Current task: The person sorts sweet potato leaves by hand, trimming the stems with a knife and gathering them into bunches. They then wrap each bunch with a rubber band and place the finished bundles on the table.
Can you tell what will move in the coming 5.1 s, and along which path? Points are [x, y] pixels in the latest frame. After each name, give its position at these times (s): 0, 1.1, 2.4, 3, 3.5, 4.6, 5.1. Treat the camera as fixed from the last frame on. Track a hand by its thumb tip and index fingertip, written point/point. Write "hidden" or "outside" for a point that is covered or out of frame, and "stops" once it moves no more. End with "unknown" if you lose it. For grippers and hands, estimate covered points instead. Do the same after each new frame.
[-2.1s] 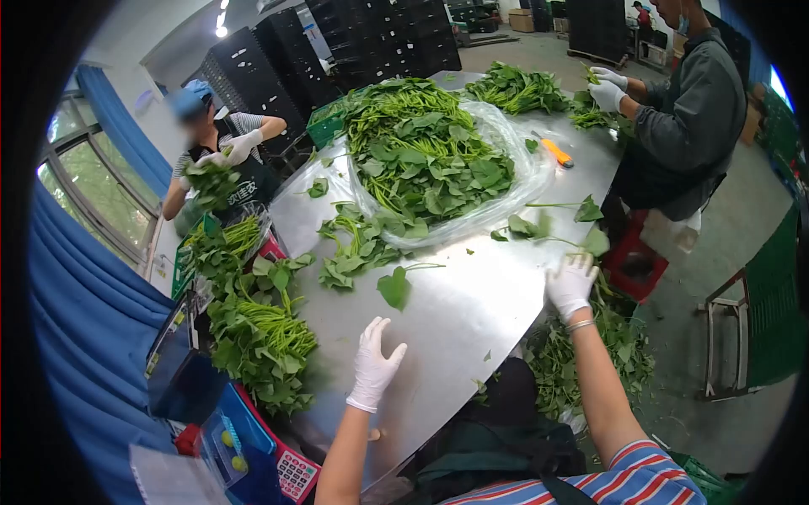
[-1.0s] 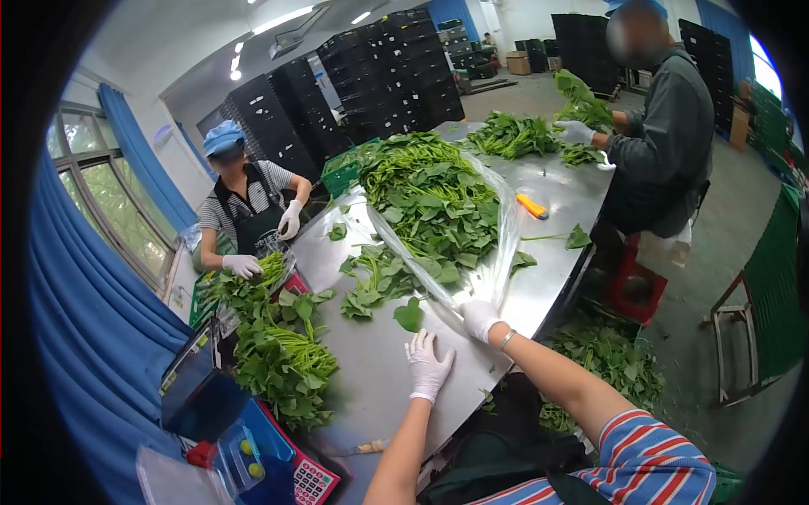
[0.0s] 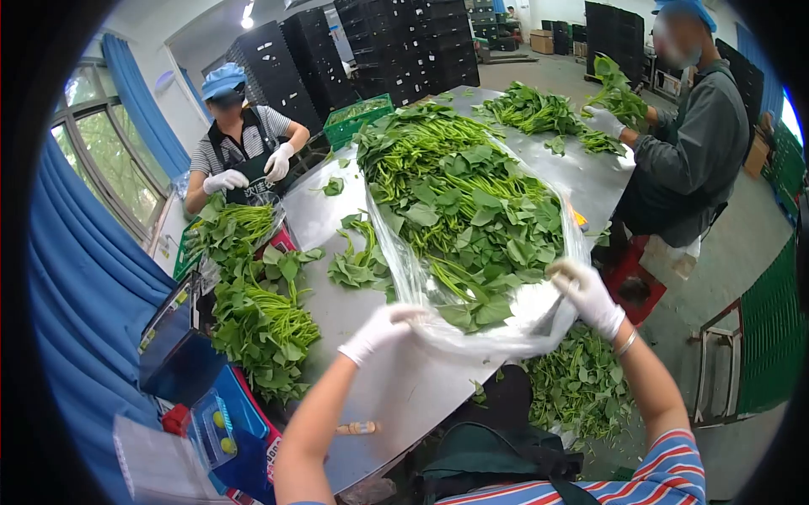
clear plastic bag of sweet potato leaves: [465, 227] [473, 222] [489, 226] stops
large bundle of sweet potato leaves: hidden [403, 168] [386, 167] [383, 174] [387, 187] [337, 202] [407, 345]
left hand: [405, 328]/[425, 313] [425, 260]/[401, 271] [391, 172]/[408, 177] [392, 195]/[402, 195] [384, 197]/[399, 200] [332, 251]/[348, 244] [445, 382]/[450, 370]
right hand: [553, 283]/[553, 272] [491, 319]/[485, 309] [393, 171]/[414, 153] [398, 189]/[418, 173] [411, 128]/[403, 146] [352, 227]/[377, 180] [451, 354]/[455, 317]

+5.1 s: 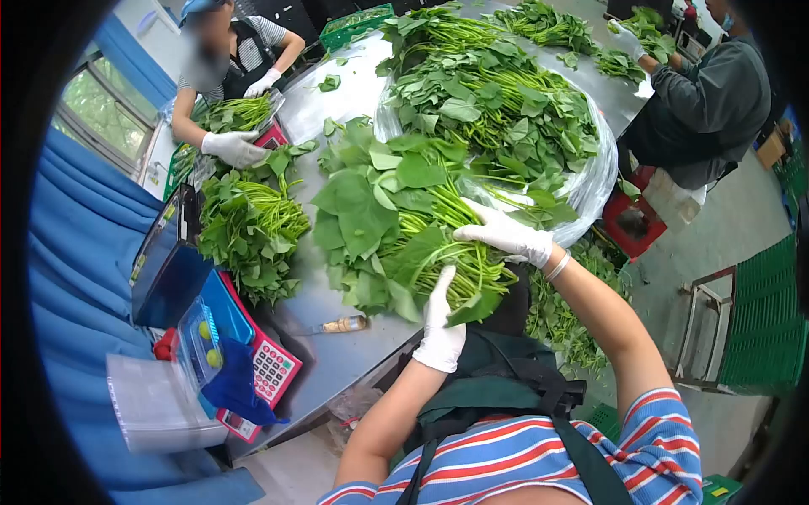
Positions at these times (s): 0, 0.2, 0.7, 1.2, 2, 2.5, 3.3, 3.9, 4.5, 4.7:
curved knife with wooden handle: [325, 327] [325, 327] [325, 327] [325, 327] [325, 327] [419, 373] [520, 172] [471, 169] [472, 156] [482, 157]
large bundle of sweet potato leaves: [404, 227] [400, 215] [328, 87] [407, 209] [440, 219] stops
left hand: [446, 266]/[451, 256] [442, 258]/[453, 250] [309, 138]/[332, 106] [434, 247]/[433, 243] [346, 331]/[341, 302] [401, 378]/[415, 357] [456, 245]/[469, 211] [450, 264]/[462, 247] [432, 243]/[449, 207] [418, 229]/[456, 159]
right hand: [454, 234]/[458, 198] [451, 220]/[446, 187] [357, 21]/[370, 31] [450, 203]/[456, 174] [515, 311]/[503, 302] [455, 384]/[439, 336] [508, 216]/[509, 220] [475, 211]/[495, 224] [478, 189]/[494, 206] [482, 188]/[475, 203]

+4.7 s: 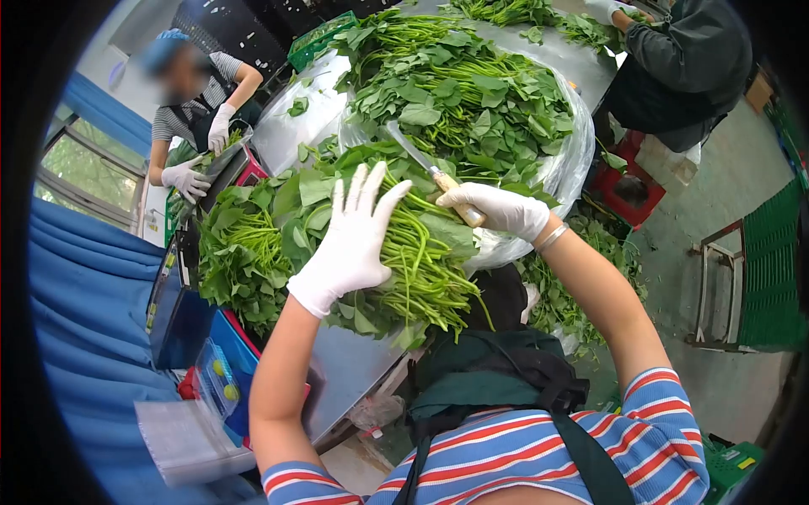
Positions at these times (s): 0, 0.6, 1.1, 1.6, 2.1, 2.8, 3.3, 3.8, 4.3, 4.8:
curved knife with wooden handle: [431, 169] [507, 171] [529, 208] [417, 167] [431, 134] [475, 204] [428, 198] [402, 224] [535, 182] [554, 138]
small bunch of sweet potato leaves: hidden [399, 209] [393, 197] [387, 196] [385, 189] [363, 177] [345, 166] [229, 170] [348, 255] [431, 270]
left hand: [380, 254]/[402, 179] [385, 251]/[405, 201] [379, 225]/[398, 181] [389, 227]/[407, 175] [393, 225]/[399, 181] [362, 160]/[359, 117] [326, 166]/[310, 127] [163, 106]/[188, 92] [377, 208]/[384, 169] [481, 270]/[483, 181]
right hand: [439, 200]/[436, 215] [493, 214]/[461, 200] [491, 269]/[481, 236] [424, 227]/[421, 207] [420, 193]/[418, 182] [444, 213]/[440, 214] [394, 208]/[389, 220] [396, 211]/[392, 210] [496, 204]/[505, 200] [454, 231]/[492, 169]

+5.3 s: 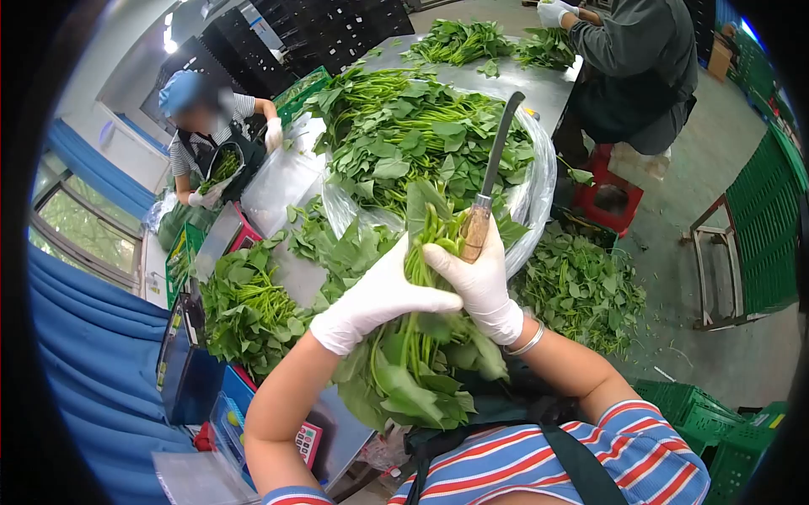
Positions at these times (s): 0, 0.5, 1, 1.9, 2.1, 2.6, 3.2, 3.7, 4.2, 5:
curved knife with wooden handle: [489, 181] [530, 192] [540, 275] [621, 253] [604, 250] [568, 262] [427, 278] [566, 239] [552, 263] [536, 278]
small bunch of sweet potato leaves: [420, 309] [409, 303] [448, 315] [539, 320] [511, 320] [348, 402] [381, 398] [263, 416] [331, 408] [344, 387]
left hand: [458, 307]/[443, 233] [442, 260]/[441, 240] [503, 291]/[499, 274] [590, 338]/[601, 295] [549, 337]/[558, 290] [274, 386]/[284, 343] [327, 385]/[352, 349] [218, 408]/[211, 373] [315, 365]/[312, 360] [398, 364]/[396, 289]
right hand: [426, 251]/[454, 211] [541, 239]/[541, 227] [559, 313]/[563, 296] [620, 290]/[626, 286] [601, 289]/[603, 288] [565, 300]/[563, 291] [440, 293]/[430, 270] [570, 282]/[565, 264] [561, 295]/[558, 280] [543, 309]/[542, 295]

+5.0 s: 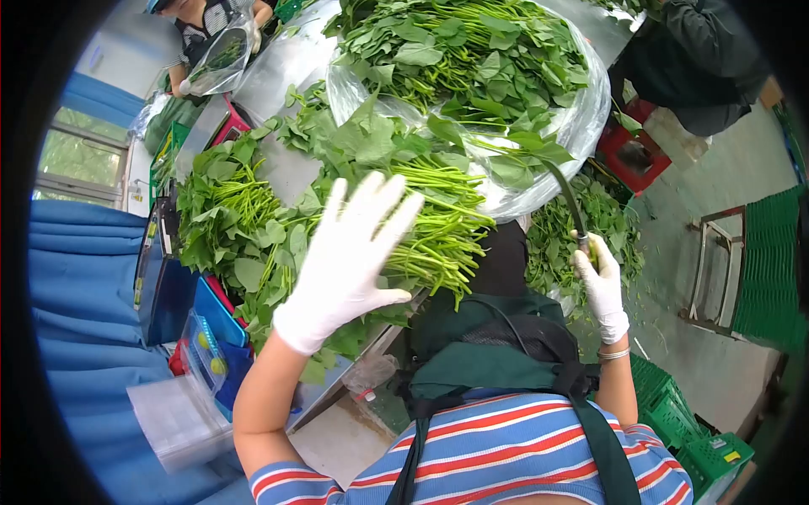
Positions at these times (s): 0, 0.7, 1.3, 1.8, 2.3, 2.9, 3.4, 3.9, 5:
curved knife with wooden handle: [575, 217] [545, 246] [540, 255] [457, 205] [408, 124] [404, 185] [391, 217] [520, 158] [621, 266]
small bunch of sweet potato leaves: hidden [402, 272] [390, 285] [295, 218] [339, 190] [291, 215] [219, 218] [347, 289] [536, 302]
left hand: [403, 296]/[419, 197] [392, 279]/[413, 255] [386, 285]/[405, 262] [314, 229]/[290, 183] [364, 242]/[336, 140] [317, 224]/[274, 190] [191, 203]/[165, 200] [373, 255]/[377, 214] [576, 284]/[563, 273]
right hand: [576, 255]/[576, 239] [553, 286]/[556, 267] [548, 292]/[551, 275] [440, 298]/[441, 241] [351, 207]/[379, 154] [381, 238]/[379, 216] [393, 263]/[405, 234] [506, 216]/[513, 209] [622, 315]/[635, 300]

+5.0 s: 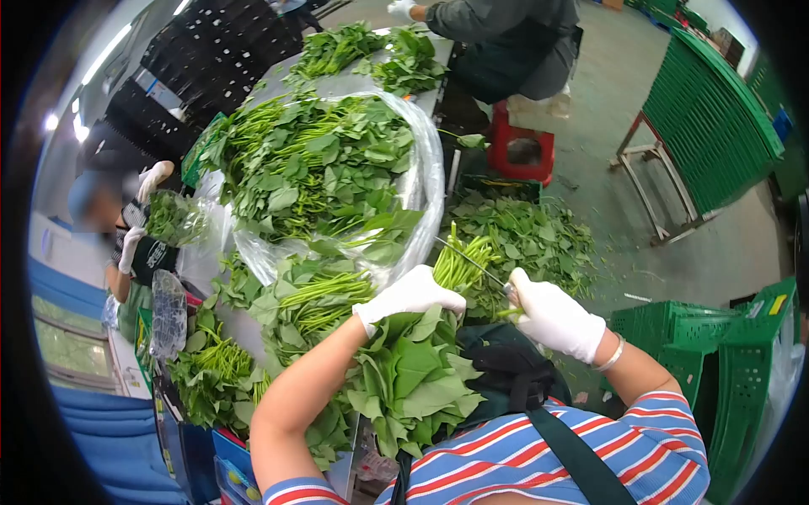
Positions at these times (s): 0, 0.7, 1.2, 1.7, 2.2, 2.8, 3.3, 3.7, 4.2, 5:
curved knife with wooden handle: [483, 271] [461, 266] [529, 234] [525, 239] [508, 242] [436, 258] [444, 270] [348, 260] [325, 282] [251, 254]
large bundle of sweet potato leaves: [316, 300] [316, 300] [316, 300] [316, 300] [316, 300] [316, 300] [316, 300] [316, 308] [308, 315] [260, 307]
small bunch of sweet potato leaves: [423, 341] [408, 341] [382, 352] outside [285, 413] [266, 404] stops
left hand: [453, 309]/[446, 306] [412, 314]/[440, 293] [351, 323]/[386, 293] [165, 479]/[171, 462] [285, 375]/[261, 380] [336, 365]/[337, 318] [336, 334]/[344, 282] [331, 342]/[334, 301] [324, 338]/[325, 296] [259, 322]/[228, 282]
right hand: [513, 307]/[515, 288] [487, 291]/[488, 278] [535, 266]/[537, 263] [521, 266]/[520, 262] [508, 273]/[507, 270] [446, 288]/[447, 284] [450, 303]/[451, 298] [354, 288]/[357, 280] [341, 317]/[353, 302] [228, 240]/[238, 259]

